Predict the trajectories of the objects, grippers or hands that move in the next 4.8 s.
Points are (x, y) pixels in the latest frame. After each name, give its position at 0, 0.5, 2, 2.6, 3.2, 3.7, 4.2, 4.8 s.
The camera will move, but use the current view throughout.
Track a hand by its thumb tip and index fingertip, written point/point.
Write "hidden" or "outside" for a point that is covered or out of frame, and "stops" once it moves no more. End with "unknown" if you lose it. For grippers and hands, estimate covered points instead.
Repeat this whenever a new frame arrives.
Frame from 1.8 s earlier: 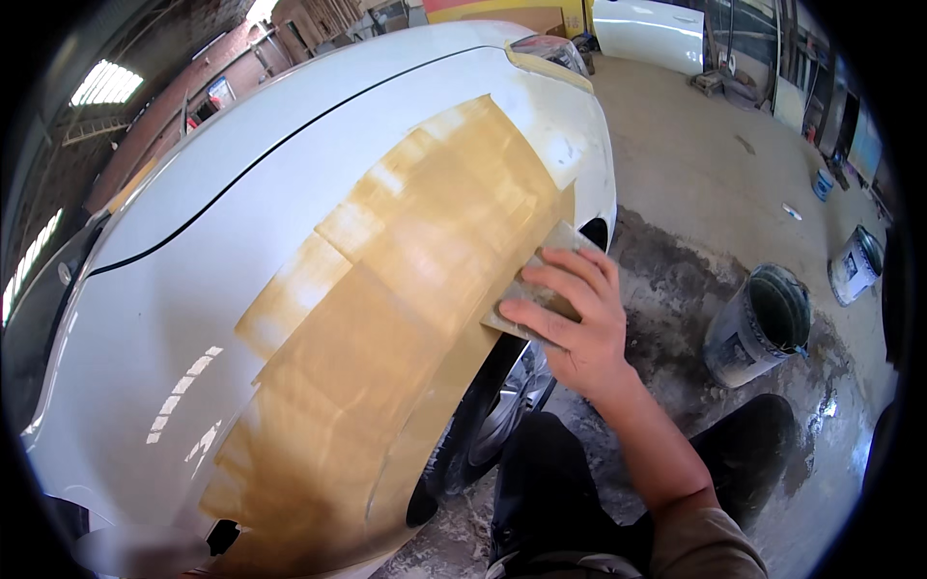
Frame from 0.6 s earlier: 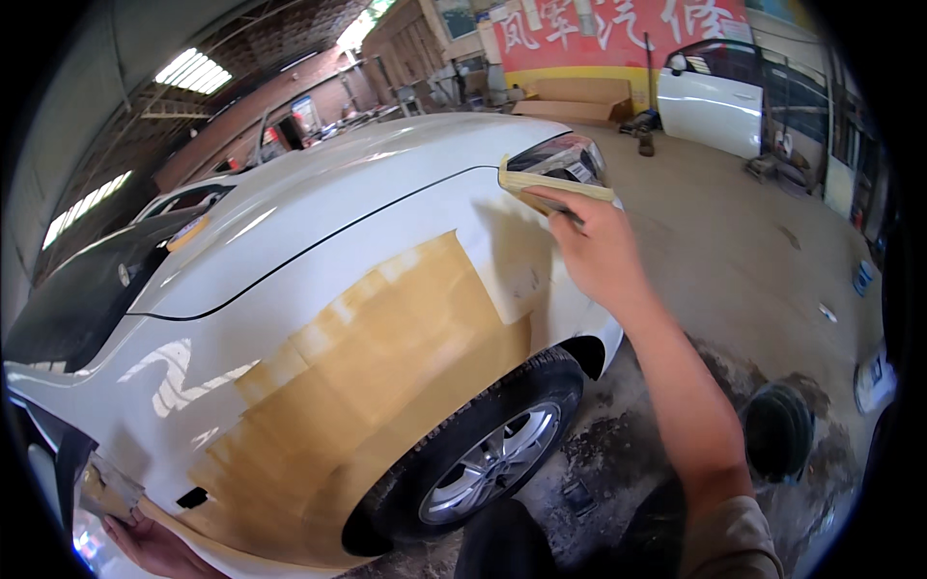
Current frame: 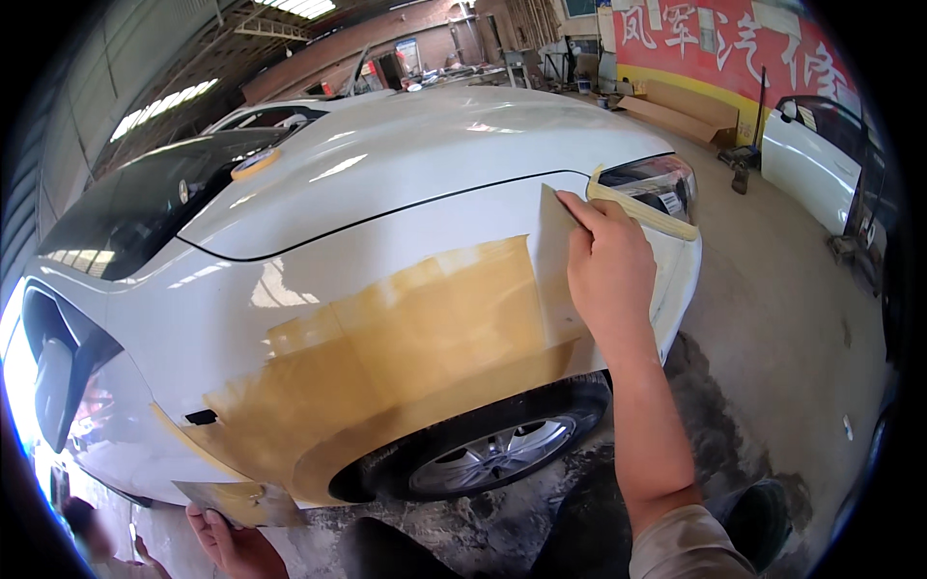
metal putty spreader with filler-coated edge: (555, 243) (550, 247) (604, 219) (583, 226) (579, 280) (571, 345) (561, 345) (553, 374)
metal putty spreader with blob of yellow filler: (240, 504) (275, 486) (335, 514) (368, 505) (391, 502) (389, 515) (387, 533) (395, 536)
left hand: (206, 516)/(197, 493) (242, 490)/(240, 473) (296, 517)/(288, 497) (325, 508)/(315, 487) (350, 498)/(345, 484) (346, 512)/(341, 495) (337, 536)/(329, 510) (343, 534)/(336, 509)
right hand: (582, 232)/(566, 200) (571, 259)/(558, 216) (618, 242)/(601, 214) (602, 253)/(586, 214) (587, 309)/(572, 269) (570, 371)/(556, 335) (562, 374)/(541, 348) (558, 396)/(536, 375)

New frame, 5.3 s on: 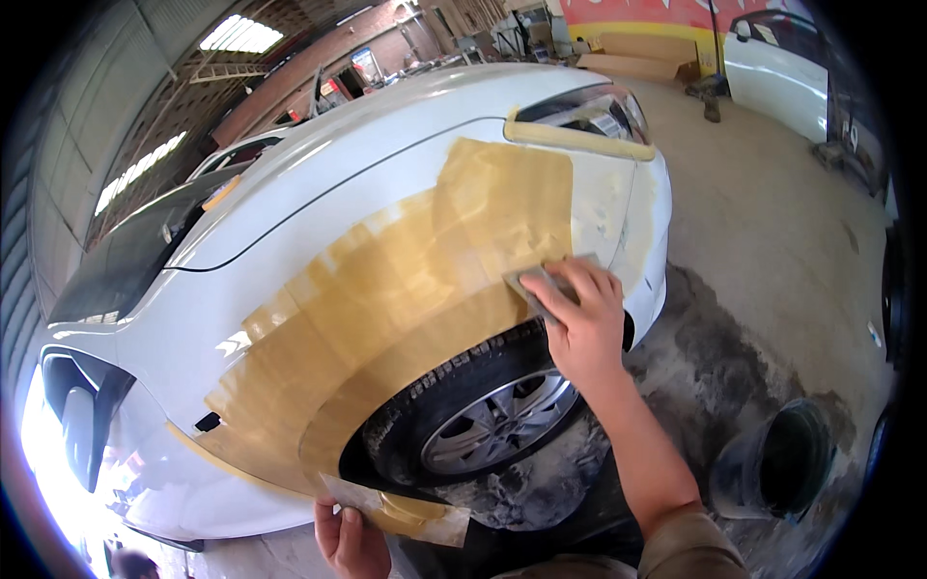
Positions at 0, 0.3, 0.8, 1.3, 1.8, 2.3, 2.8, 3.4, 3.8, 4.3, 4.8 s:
metal putty spreader with filler-coated edge: (550, 287) (555, 262) (429, 172) (454, 216) (591, 263) (575, 395) (550, 426) (453, 480) (557, 351) (551, 150) (549, 150)
metal putty spreader with blob of yellow filler: (397, 512) (412, 507) (414, 508) (426, 497) (420, 487) (463, 468) (420, 467) (401, 472) (360, 479) (368, 484) (380, 483)
left hand: (348, 516)/(339, 493) (364, 509)/(355, 498) (377, 506)/(373, 501) (388, 494)/(390, 491) (371, 483)/(374, 476) (409, 470)/(411, 453) (369, 479)/(365, 461) (393, 516)/(370, 501) (330, 515)/(313, 501) (335, 509)/(330, 502) (346, 506)/(340, 493)
right hand: (557, 304)/(535, 280) (574, 280)/(548, 251) (456, 180)/(418, 165) (482, 230)/(434, 205) (583, 282)/(564, 246) (637, 397)/(597, 357) (577, 426)/(560, 406) (459, 511)/(426, 491) (587, 371)/(569, 355) (582, 166)/(555, 149) (575, 163)/(548, 145)

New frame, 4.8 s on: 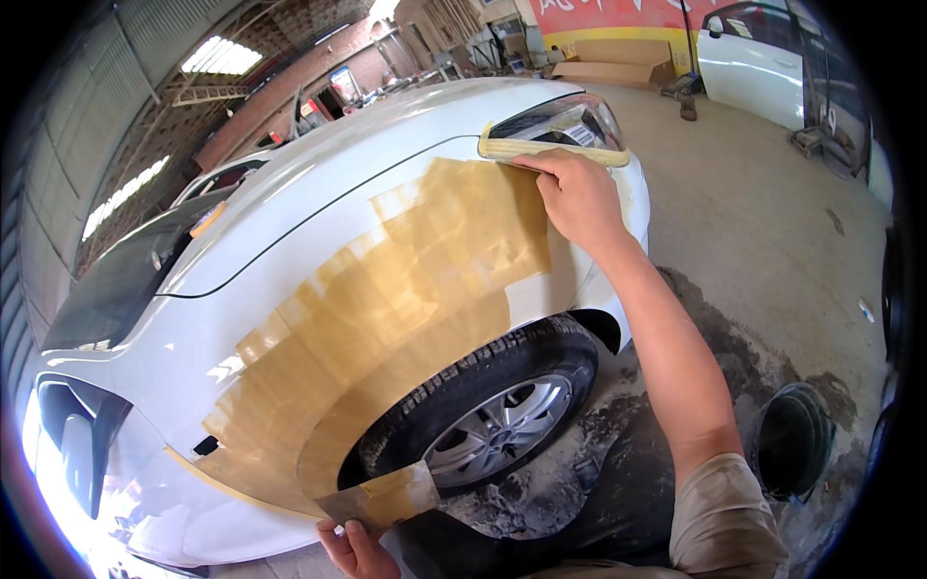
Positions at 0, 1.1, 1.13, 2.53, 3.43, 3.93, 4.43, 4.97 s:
metal putty spreader with filler-coated edge: (524, 166) (531, 254) (531, 258) (519, 349) (513, 306) (514, 339) (552, 391) (526, 481)
metal putty spreader with blob of yellow filler: (381, 498) (407, 491) (407, 491) (425, 499) (423, 497) (429, 499) (439, 500) (440, 500)
left hand: (349, 522)/(343, 510) (376, 510)/(370, 502) (376, 510)/(371, 502) (382, 522)/(370, 507) (383, 517)/(370, 503) (390, 518)/(379, 507) (395, 514)/(389, 500) (390, 506)/(379, 491)
right hand: (550, 176)/(523, 161) (548, 264)/(525, 242) (548, 270)/(525, 248) (519, 369)/(506, 349) (516, 333)/(488, 305) (512, 361)/(490, 337) (572, 400)/(557, 372) (542, 479)/(510, 469)

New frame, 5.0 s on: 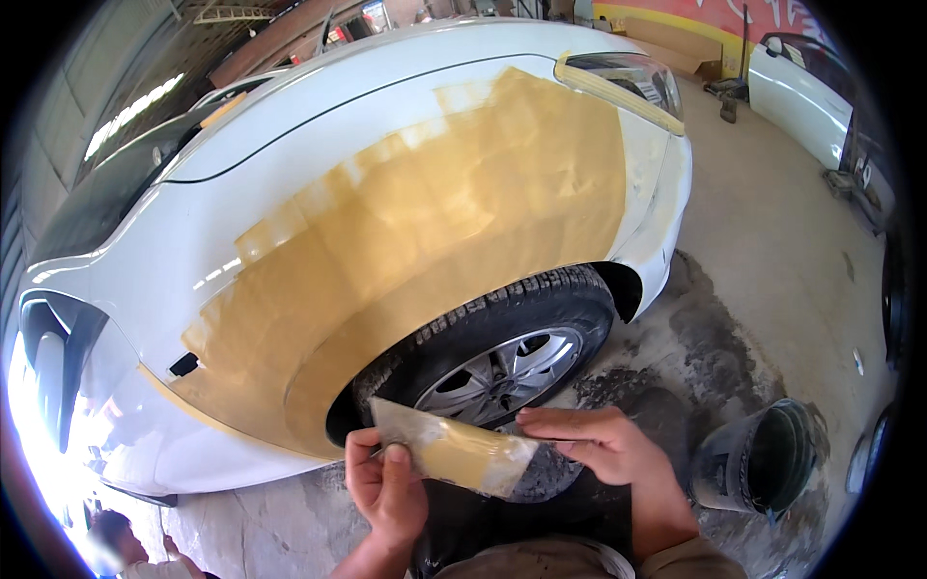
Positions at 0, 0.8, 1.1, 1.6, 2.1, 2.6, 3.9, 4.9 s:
metal putty spreader with filler-coated edge: (550, 439) (576, 283) (629, 239) (610, 285) (615, 323) (654, 354) (590, 330) (628, 120)
metal putty spreader with blob of yellow filler: (453, 450) (432, 456) (443, 459) (459, 460) (455, 457) (458, 422) (376, 380) (401, 469)
left hand: (396, 452)/(384, 432) (380, 460)/(367, 441) (388, 463)/(373, 442) (406, 461)/(394, 439) (404, 461)/(392, 440) (402, 439)/(393, 418) (341, 440)/(315, 420) (366, 465)/(363, 456)
right hand: (565, 439)/(536, 422) (565, 313)/(550, 278) (625, 265)/(623, 230) (616, 307)/(617, 278) (643, 325)/(631, 291) (673, 355)/(669, 321) (572, 376)/(554, 354) (642, 139)/(623, 113)

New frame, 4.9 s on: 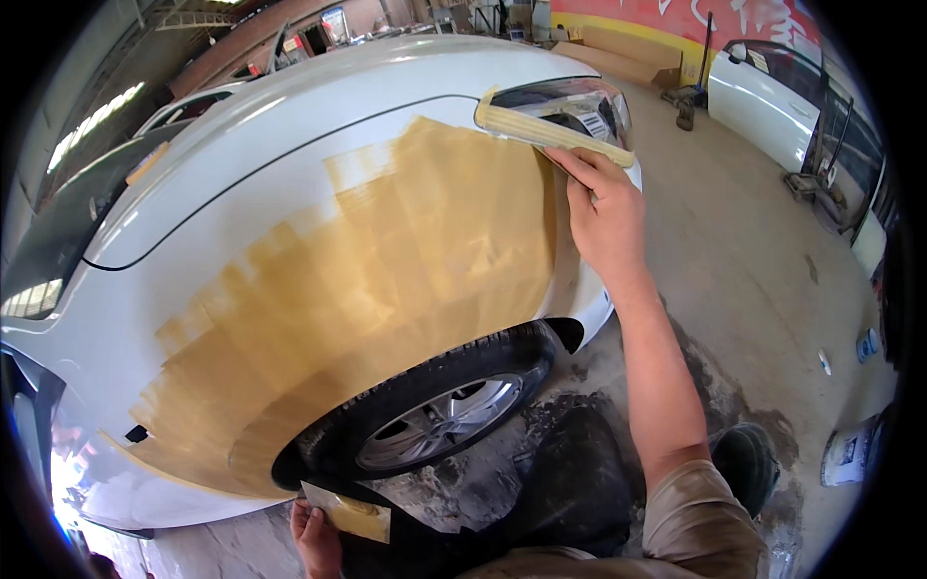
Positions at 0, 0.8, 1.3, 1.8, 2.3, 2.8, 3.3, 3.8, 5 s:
metal putty spreader with filler-coated edge: (562, 162) (554, 268) (540, 308) (525, 340) (624, 239) (576, 165) (576, 215) (564, 298) (600, 189)
right hand: (578, 183)/(557, 154) (565, 287)/(548, 254) (530, 329)/(524, 301) (509, 363)/(502, 337) (628, 250)/(622, 227) (593, 181)/(574, 158) (589, 235)/(575, 205) (563, 316)/(556, 289) (610, 207)/(597, 181)

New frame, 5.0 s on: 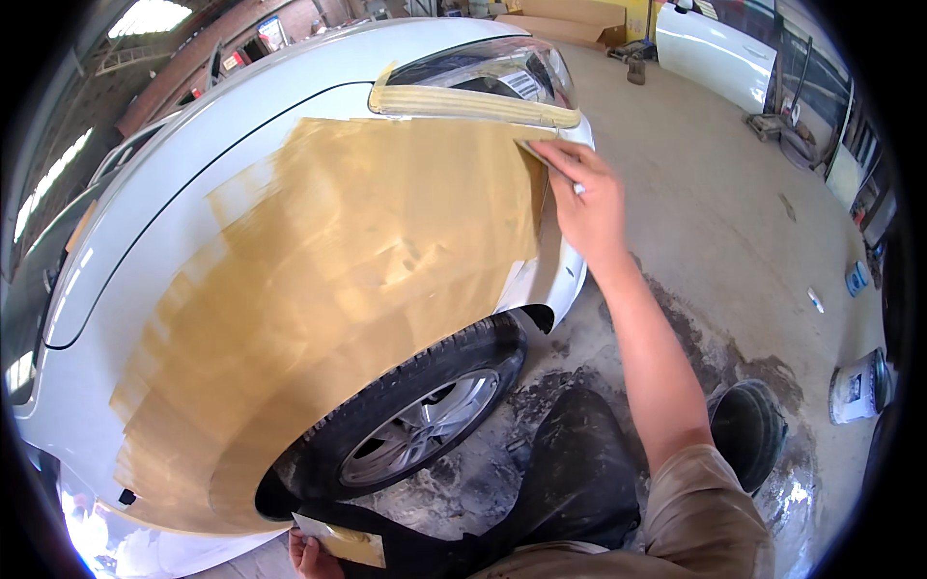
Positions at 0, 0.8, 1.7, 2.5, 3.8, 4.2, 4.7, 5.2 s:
metal putty spreader with filler-coated edge: (543, 156) (574, 137) (598, 186) (586, 123) (600, 226) (597, 249) (602, 306) (548, 443)
metal putty spreader with blob of yellow filler: (342, 541) (341, 536) (342, 537) (346, 538) (343, 541) (343, 542) (340, 543) (456, 491)
left hand: (308, 539)/(301, 524) (308, 536)/(301, 524) (322, 538)/(313, 531) (317, 540)/(309, 528) (311, 541)/(305, 532) (310, 541)/(305, 532) (307, 544)/(300, 533) (389, 498)/(383, 482)
right hand: (558, 175)/(537, 147) (589, 154)/(570, 132) (594, 153)/(590, 152) (607, 135)/(590, 128) (588, 256)/(572, 237) (581, 282)/(565, 261) (612, 321)/(604, 294) (615, 449)/(568, 412)

